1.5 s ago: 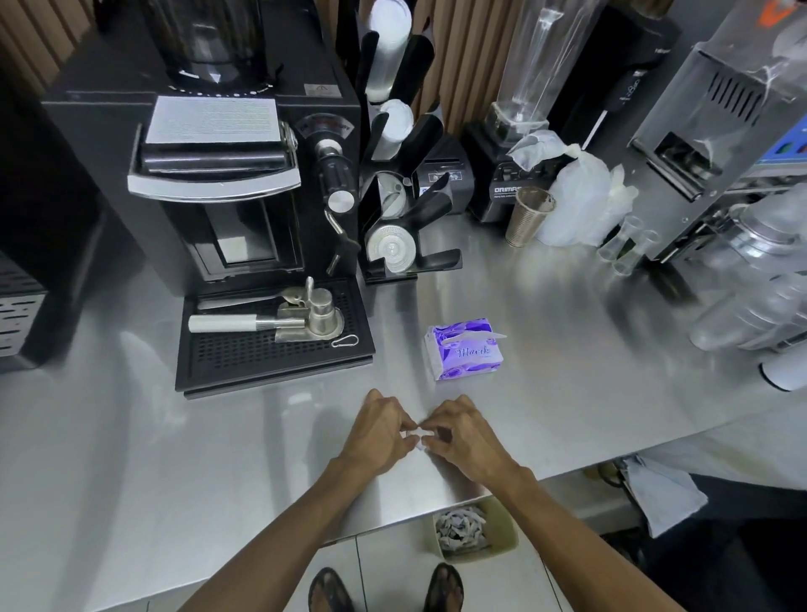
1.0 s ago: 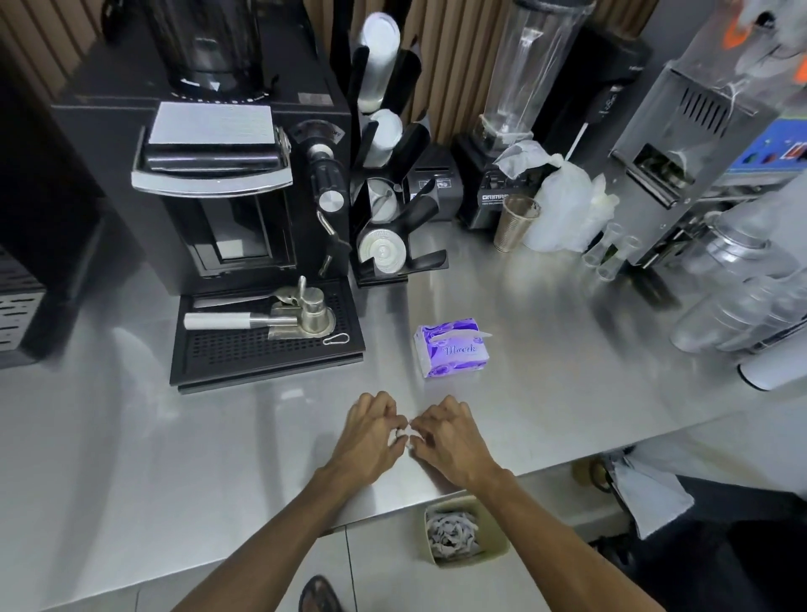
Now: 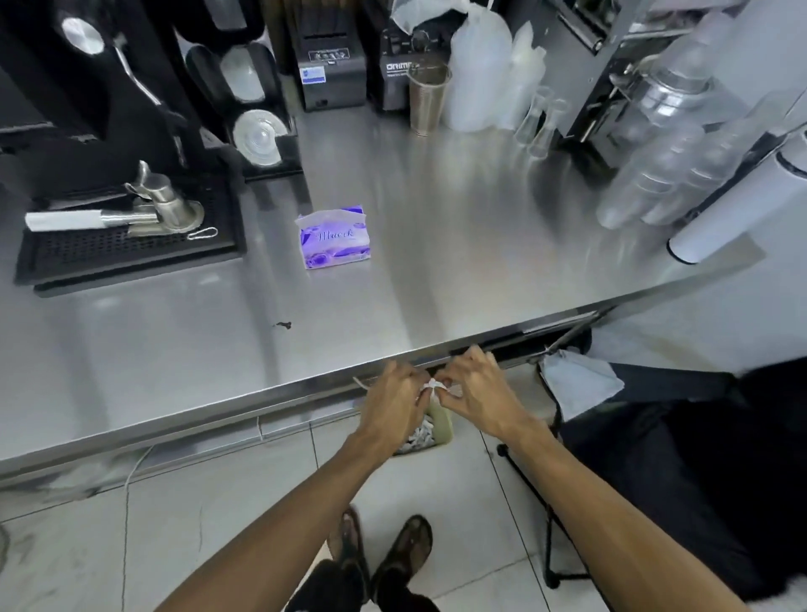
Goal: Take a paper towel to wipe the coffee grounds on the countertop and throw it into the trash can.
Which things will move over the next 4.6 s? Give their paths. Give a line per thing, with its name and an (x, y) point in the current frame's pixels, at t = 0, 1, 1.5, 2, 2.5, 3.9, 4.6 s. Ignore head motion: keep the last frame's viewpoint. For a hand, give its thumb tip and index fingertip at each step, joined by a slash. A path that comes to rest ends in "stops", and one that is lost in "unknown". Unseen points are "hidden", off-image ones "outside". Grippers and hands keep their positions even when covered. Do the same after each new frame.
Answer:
crumpled white paper towel: (434, 386) (419, 426) hidden hidden hidden hidden hidden
white paper towel sheet: (328, 218) (328, 218) (328, 218) (328, 218) (328, 218) (302, 257) (246, 293)
left hand: (426, 388)/(429, 384) (410, 427)/(411, 418) (415, 420)/(412, 418) (444, 369)/(438, 368) (311, 262)/(291, 230) (260, 275)/(278, 262) (210, 303)/(233, 286)
right hand: (434, 389)/(433, 377) (435, 426)/(436, 429) (445, 419)/(443, 419) (453, 368)/(453, 367) (346, 249)/(347, 228) (351, 240)/(330, 234) (279, 289)/(276, 295)

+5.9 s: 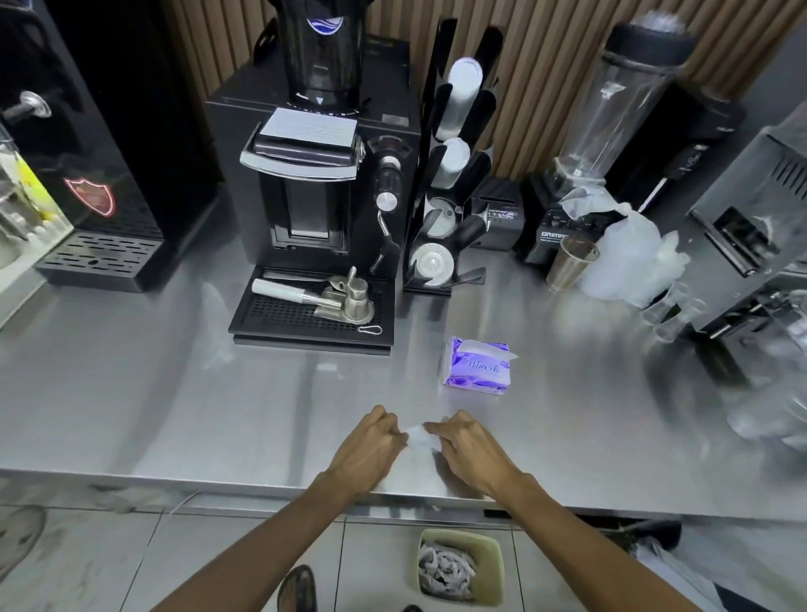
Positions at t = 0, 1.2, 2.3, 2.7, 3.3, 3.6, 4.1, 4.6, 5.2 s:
white paper towel sheet: (421, 438) (420, 459) (422, 451) (420, 443) (417, 436) stops
left hand: (391, 464)/(397, 454) (414, 450)/(414, 431) (416, 439)/(416, 429) (414, 438)/(418, 432) (414, 438)/(415, 431) (417, 428)/(415, 428) (408, 440)/(409, 437) (416, 426)/(412, 438) (415, 429)/(415, 428)
right hand: (445, 439)/(427, 425) (433, 453)/(427, 432) (421, 450)/(423, 429) (420, 437)/(420, 430) (420, 429)/(421, 422) (420, 427)/(419, 424) (425, 442)/(418, 427) stops

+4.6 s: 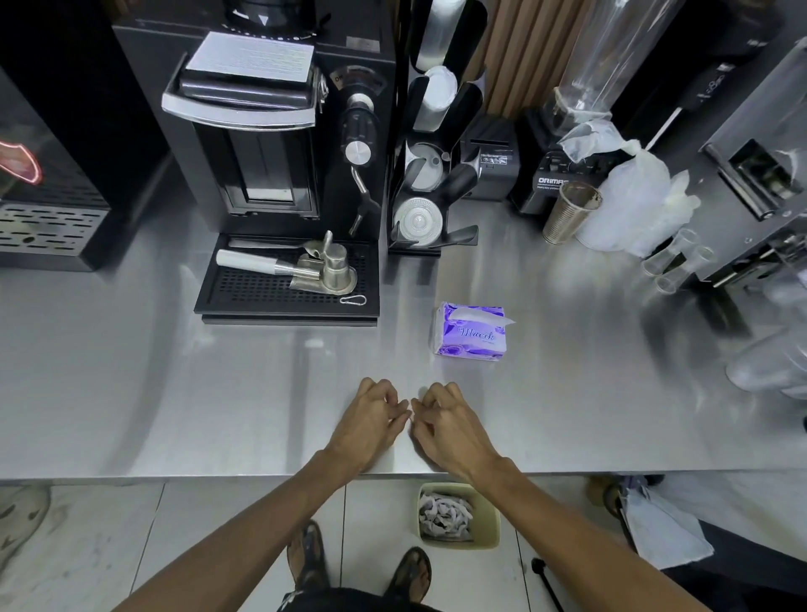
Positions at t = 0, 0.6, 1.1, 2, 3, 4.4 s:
white paper towel sheet: (410, 411) (412, 409) (413, 423) (421, 406) (413, 396) (416, 430)
left hand: (408, 404)/(404, 414) (406, 405)/(407, 404) (404, 430)/(406, 439) (413, 402)/(416, 398) (408, 393)/(411, 393) (408, 423)/(409, 417)
right hand: (416, 412)/(416, 415) (413, 416)/(411, 405) (422, 424)/(418, 432) (424, 410)/(426, 405) (417, 394)/(414, 402) (415, 436)/(427, 433)

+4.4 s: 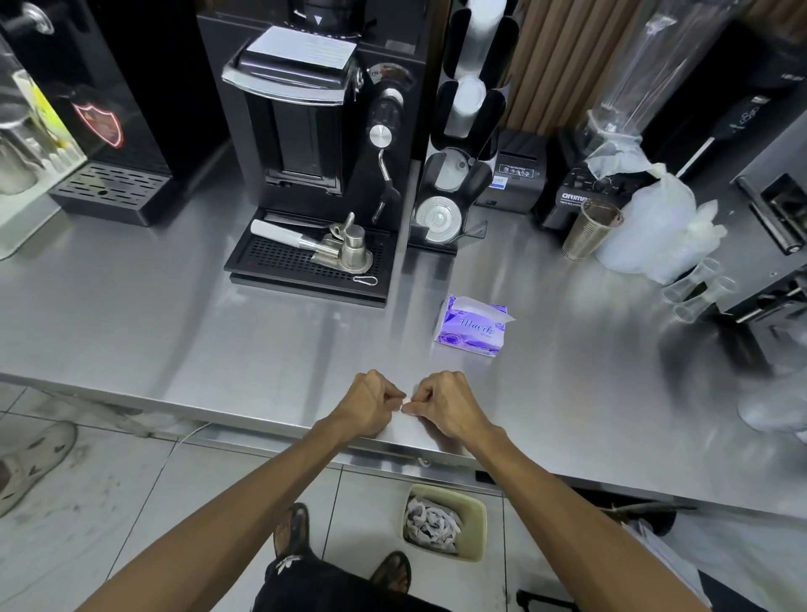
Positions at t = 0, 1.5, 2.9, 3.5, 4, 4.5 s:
white paper towel sheet: (403, 405) (406, 405) (401, 401) (402, 404) (402, 397) (420, 398)
left hand: (397, 397)/(400, 394) (400, 400)/(402, 399) (394, 412)/(391, 394) (400, 404)/(403, 402) (395, 402)/(391, 410) (391, 418)/(395, 422)
right hand: (402, 410)/(414, 410) (409, 405)/(410, 404) (399, 404)/(400, 412) (408, 403)/(405, 402) (407, 393)/(411, 402) (425, 395)/(433, 402)

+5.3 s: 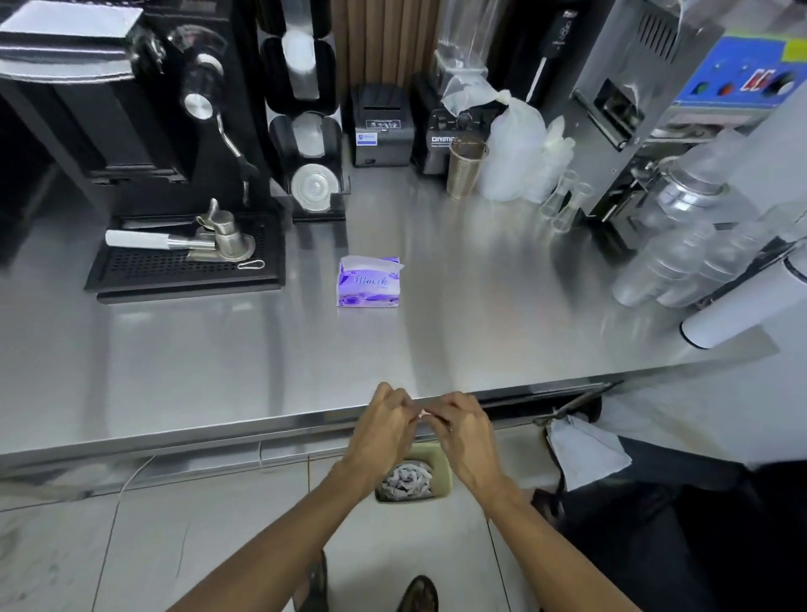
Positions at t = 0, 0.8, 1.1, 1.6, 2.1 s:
white paper towel sheet: (422, 414) (414, 474) hidden hidden hidden
left hand: (420, 424)/(421, 425) (406, 475)/(409, 478) (402, 477)/(404, 470) (400, 479)/(404, 470) (400, 486)/(401, 470)
right hand: (429, 416)/(421, 408) (418, 479)/(417, 476) (429, 475)/(426, 483) (432, 479)/(427, 477) (424, 474)/(421, 475)

